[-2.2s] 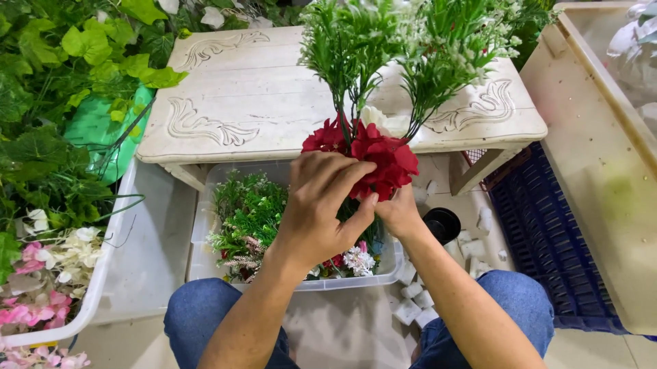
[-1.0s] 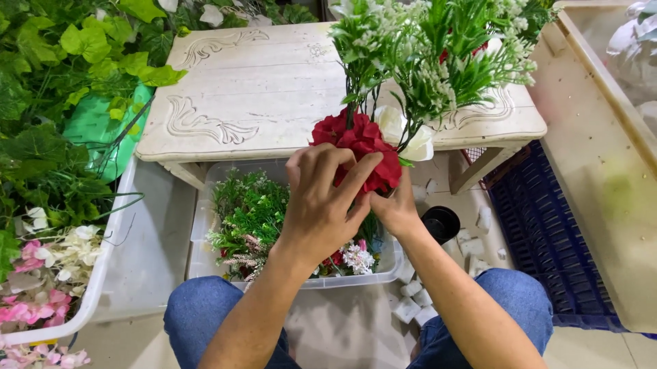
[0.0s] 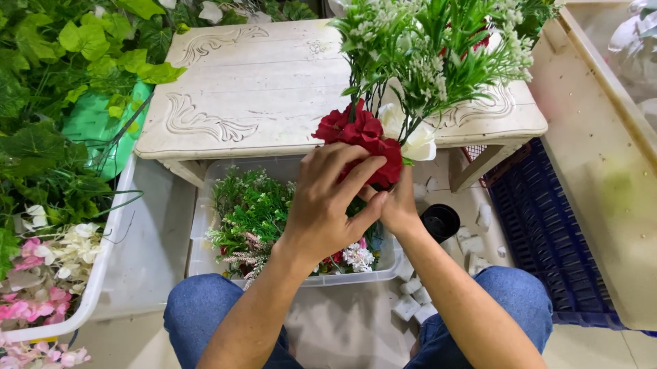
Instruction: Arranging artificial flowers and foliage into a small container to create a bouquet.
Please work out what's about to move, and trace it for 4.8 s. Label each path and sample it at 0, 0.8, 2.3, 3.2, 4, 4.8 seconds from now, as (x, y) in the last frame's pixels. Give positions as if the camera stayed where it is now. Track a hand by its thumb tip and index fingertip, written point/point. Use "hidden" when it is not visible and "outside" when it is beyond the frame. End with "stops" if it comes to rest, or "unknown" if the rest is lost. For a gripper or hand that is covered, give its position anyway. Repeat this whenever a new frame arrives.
left hand: (385, 191)/(384, 161) (365, 184)/(346, 132) (355, 188)/(333, 137) (340, 170)/(337, 147) (313, 157)/(315, 147) (338, 172)/(339, 166)
right hand: (372, 180)/(378, 161) (398, 197)/(399, 178) (422, 207)/(409, 186) (422, 179)/(394, 151) (420, 187)/(388, 152) (421, 182)/(388, 146)

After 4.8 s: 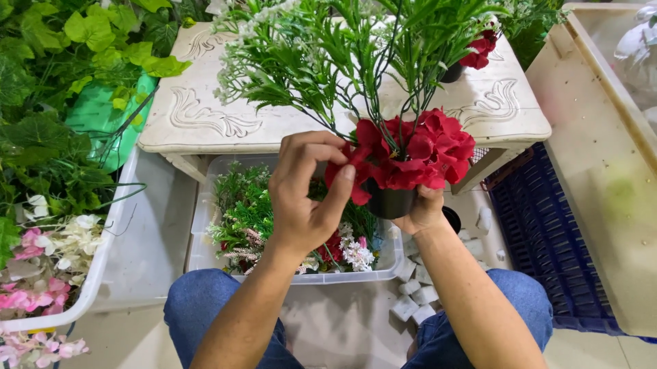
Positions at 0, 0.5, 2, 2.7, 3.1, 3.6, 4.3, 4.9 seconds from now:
black pot of artificial red and white flowers with green sprigs: (390, 119) (390, 117) (389, 120) (406, 113) (403, 112) (401, 110) (386, 111) (347, 116)
left hand: (347, 167)/(347, 161) (325, 147)/(324, 141) (385, 196)/(385, 159) (387, 186)/(372, 137) (389, 191)/(372, 137) (379, 185)/(359, 137) (398, 191)/(376, 131) (354, 183)/(338, 141)
right hand: (426, 181)/(394, 144) (425, 183)/(393, 148) (417, 207)/(404, 176) (387, 191)/(381, 148) (370, 180)/(380, 154) (364, 180)/(377, 146) (357, 183)/(363, 162) (340, 192)/(382, 132)

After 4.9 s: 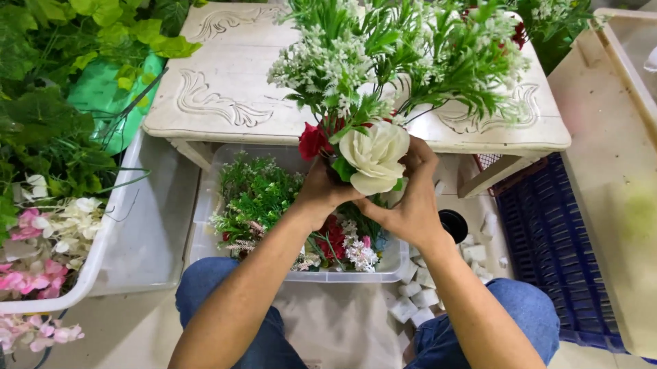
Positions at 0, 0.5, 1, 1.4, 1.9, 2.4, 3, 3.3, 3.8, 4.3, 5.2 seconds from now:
right hand: (358, 195)/(408, 135) (415, 169)/(425, 130) (432, 146)/(436, 151) (428, 157)/(440, 163) (428, 158)/(441, 170) (426, 156)/(438, 170) (419, 153)/(433, 158) (421, 153)/(432, 151) (453, 168)/(479, 194) (432, 180)/(433, 147) (429, 184)/(424, 168)

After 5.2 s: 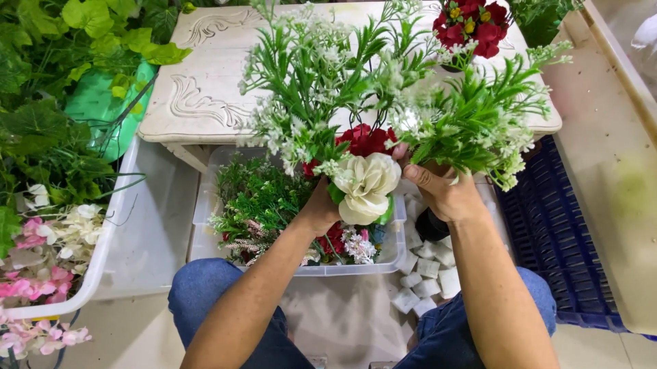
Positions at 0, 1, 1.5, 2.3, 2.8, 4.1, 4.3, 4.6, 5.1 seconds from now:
black pot of artificial red and white flowers with green sprigs: hidden hidden (358, 79) (367, 58) (372, 62) (371, 60) (370, 60) (368, 57) (372, 51)
right hand: (409, 168)/(404, 153) (396, 161)/(412, 138) (373, 157)/(380, 126) (363, 122)/(378, 87) (366, 118)/(380, 80) (365, 121)/(376, 92) (364, 120)/(376, 92) (362, 117)/(374, 90) (359, 121)/(374, 90)

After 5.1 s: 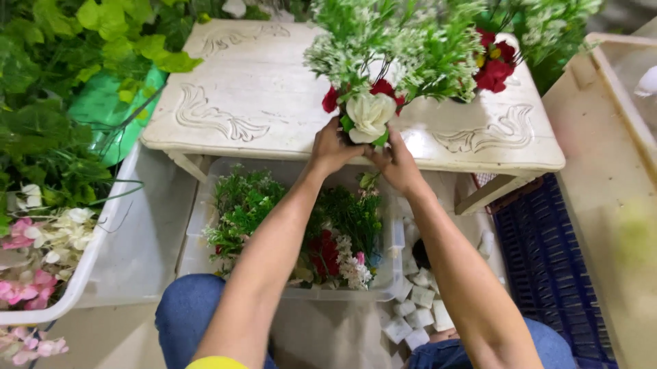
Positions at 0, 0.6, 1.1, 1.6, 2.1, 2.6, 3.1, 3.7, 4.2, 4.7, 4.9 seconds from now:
black pot of artificial red and white flowers with green sprigs: (375, 82) (371, 84) (371, 79) (403, 98) (358, 124) (358, 133) (369, 135) (368, 129) (374, 131) (366, 132) (367, 133)
left hand: (368, 148)/(350, 121) (371, 176)/(343, 133) (385, 185)/(324, 139) (391, 210)/(345, 163) (370, 216)/(373, 192) (369, 222)/(363, 177) (351, 213)/(334, 159) (350, 196)/(332, 158) (347, 194)/(332, 161) (332, 211)/(328, 164) (327, 200)/(313, 155)
right hand: (359, 150)/(375, 119) (354, 194)/(380, 132) (372, 193)/(374, 158) (371, 188)/(383, 202) (367, 206)/(362, 178) (362, 199)/(364, 164) (355, 199)/(361, 176) (342, 193)/(360, 184) (347, 191)/(366, 184) (354, 195)/(369, 174) (359, 195)/(373, 169)

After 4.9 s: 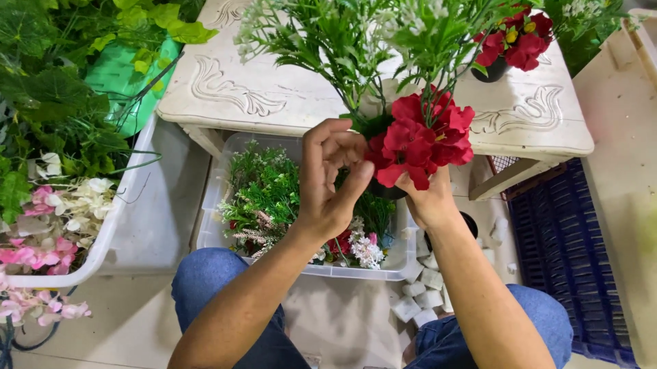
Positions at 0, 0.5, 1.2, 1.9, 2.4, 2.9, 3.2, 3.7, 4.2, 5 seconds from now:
black pot of artificial red and white flowers with green sprigs: (402, 105) (401, 106) (414, 96) (418, 93) (416, 86) (409, 90) (409, 92) (416, 92) (419, 89) (401, 95)
left hand: (362, 170)/(349, 122) (353, 146)/(342, 121) (395, 181)/(398, 141) (392, 179)/(385, 133) (387, 168)/(365, 121) (406, 165)/(358, 114) (395, 155)/(352, 111) (409, 185)/(409, 162) (411, 194)/(413, 162) (433, 218)/(444, 182)
right hand: (389, 169)/(404, 144) (398, 163)/(408, 132) (384, 159)/(396, 145) (374, 155)/(401, 148) (378, 149)/(403, 141) (380, 151)/(392, 154) (377, 157)/(387, 152) (383, 159)/(389, 147) (385, 158)/(393, 151) (409, 180)/(415, 173)

